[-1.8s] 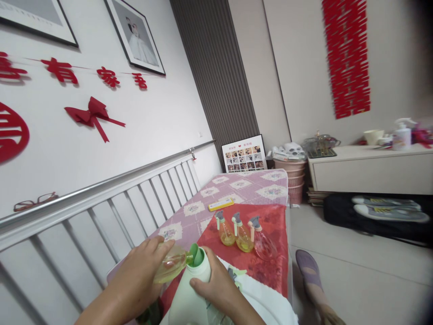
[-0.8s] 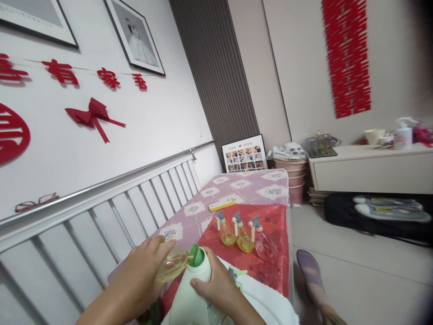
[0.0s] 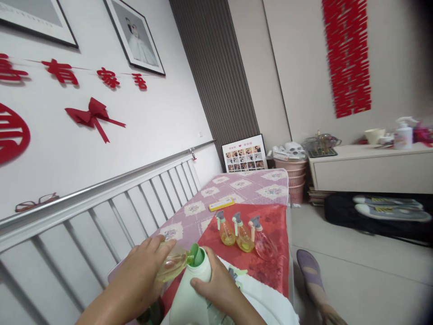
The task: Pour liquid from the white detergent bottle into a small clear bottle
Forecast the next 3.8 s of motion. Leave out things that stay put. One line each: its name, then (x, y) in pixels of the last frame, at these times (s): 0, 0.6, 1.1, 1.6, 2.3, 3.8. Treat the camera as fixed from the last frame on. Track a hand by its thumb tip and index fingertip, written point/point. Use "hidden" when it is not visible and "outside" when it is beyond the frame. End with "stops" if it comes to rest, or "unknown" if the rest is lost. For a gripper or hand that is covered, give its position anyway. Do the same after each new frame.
small clear yellow bottle without cap: (170, 264) (171, 263) (171, 262) (171, 262) (172, 259) (180, 257)
left hand: (154, 277)/(175, 243) (153, 278)/(176, 243) (157, 276)/(177, 243) (154, 274)/(177, 243) (153, 274)/(178, 242) (167, 275)/(185, 247)

